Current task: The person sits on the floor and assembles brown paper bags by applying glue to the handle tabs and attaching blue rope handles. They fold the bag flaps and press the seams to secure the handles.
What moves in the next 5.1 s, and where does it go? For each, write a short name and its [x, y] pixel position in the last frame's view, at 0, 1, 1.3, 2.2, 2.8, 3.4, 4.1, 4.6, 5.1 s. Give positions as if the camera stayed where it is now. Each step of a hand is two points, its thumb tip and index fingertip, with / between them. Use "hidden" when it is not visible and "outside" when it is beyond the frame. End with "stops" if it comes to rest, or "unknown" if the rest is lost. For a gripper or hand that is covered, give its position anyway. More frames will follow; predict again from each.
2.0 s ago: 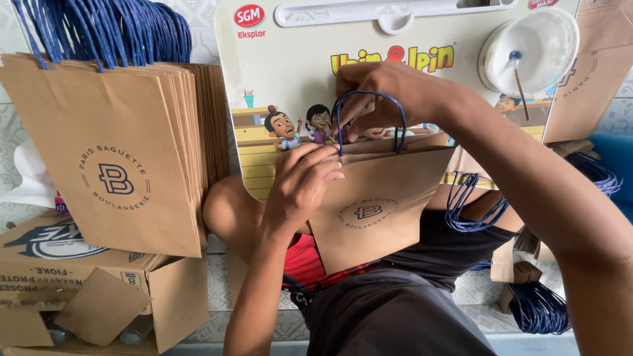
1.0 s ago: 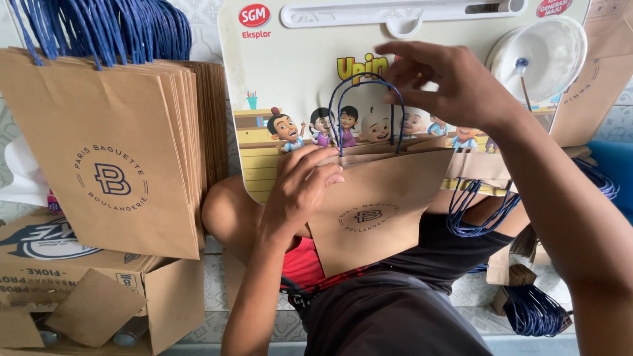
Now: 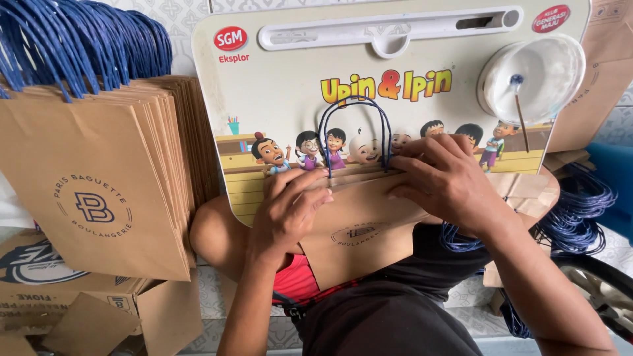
brown paper bag with blue rope handles: [358, 225] [356, 225] [357, 225] [354, 224] [355, 224] [357, 225] [358, 228] [365, 249] [383, 350]
left hand: [331, 196]/[328, 192] [332, 195]/[332, 190] [330, 196]/[330, 190] [330, 195]/[330, 187] [329, 195]/[331, 185] [329, 194]/[331, 186] [331, 194]/[329, 183] [331, 203]/[329, 196] outside
right hand: [389, 189]/[392, 160] [392, 151]/[389, 123] [390, 147]/[388, 121] [389, 153]/[390, 136] [391, 151]/[394, 133] [391, 153]/[390, 141] [388, 168]/[389, 159] [402, 186]/[402, 186] [509, 242]/[514, 236]

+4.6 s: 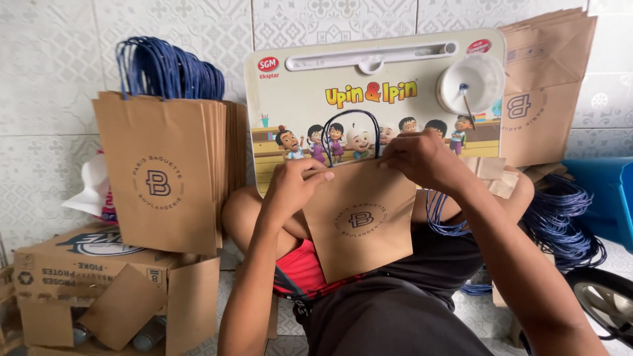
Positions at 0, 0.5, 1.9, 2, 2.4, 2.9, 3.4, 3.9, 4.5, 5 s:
brown paper bag with blue rope handles: [359, 216] [351, 205] [319, 109] [319, 109] [318, 109] [319, 107] [317, 107] [316, 110] [316, 110] [379, 225]
left hand: [331, 176]/[330, 173] [315, 168]/[310, 159] [359, 202]/[360, 179] [357, 203]/[359, 179] [324, 211]/[320, 187] [330, 210]/[326, 186] [338, 214]/[333, 188] [330, 214]/[328, 190] [313, 203]/[316, 200] [258, 233]/[263, 211]
right hand: [385, 162]/[385, 161] [420, 126]/[421, 120] [375, 185]/[368, 172] [379, 183]/[372, 169] [393, 168]/[391, 152] [337, 200]/[328, 186] [350, 192]/[342, 177] [366, 183]/[359, 167] [371, 183]/[367, 165] [505, 157]/[548, 114]

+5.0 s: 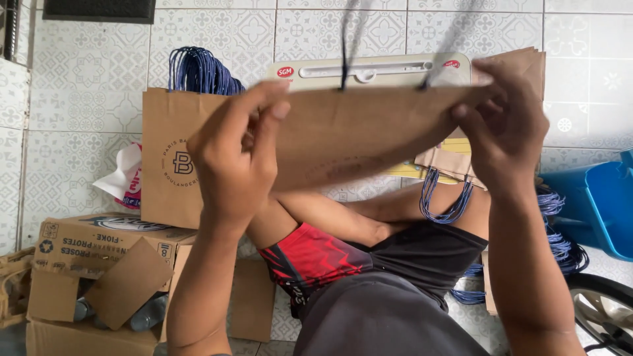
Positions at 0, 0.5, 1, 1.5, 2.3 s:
brown paper bag with blue rope handles: [361, 136] [347, 186] [350, 189] stops
left hand: [278, 103]/[282, 92] [309, 148]/[308, 135] [324, 155]/[326, 131] [323, 154]/[325, 132] [356, 161]/[347, 133]
right hand: [455, 104]/[478, 67] [382, 130]/[377, 114] [330, 153]/[331, 135] [361, 148]/[361, 129] [373, 147]/[375, 130]

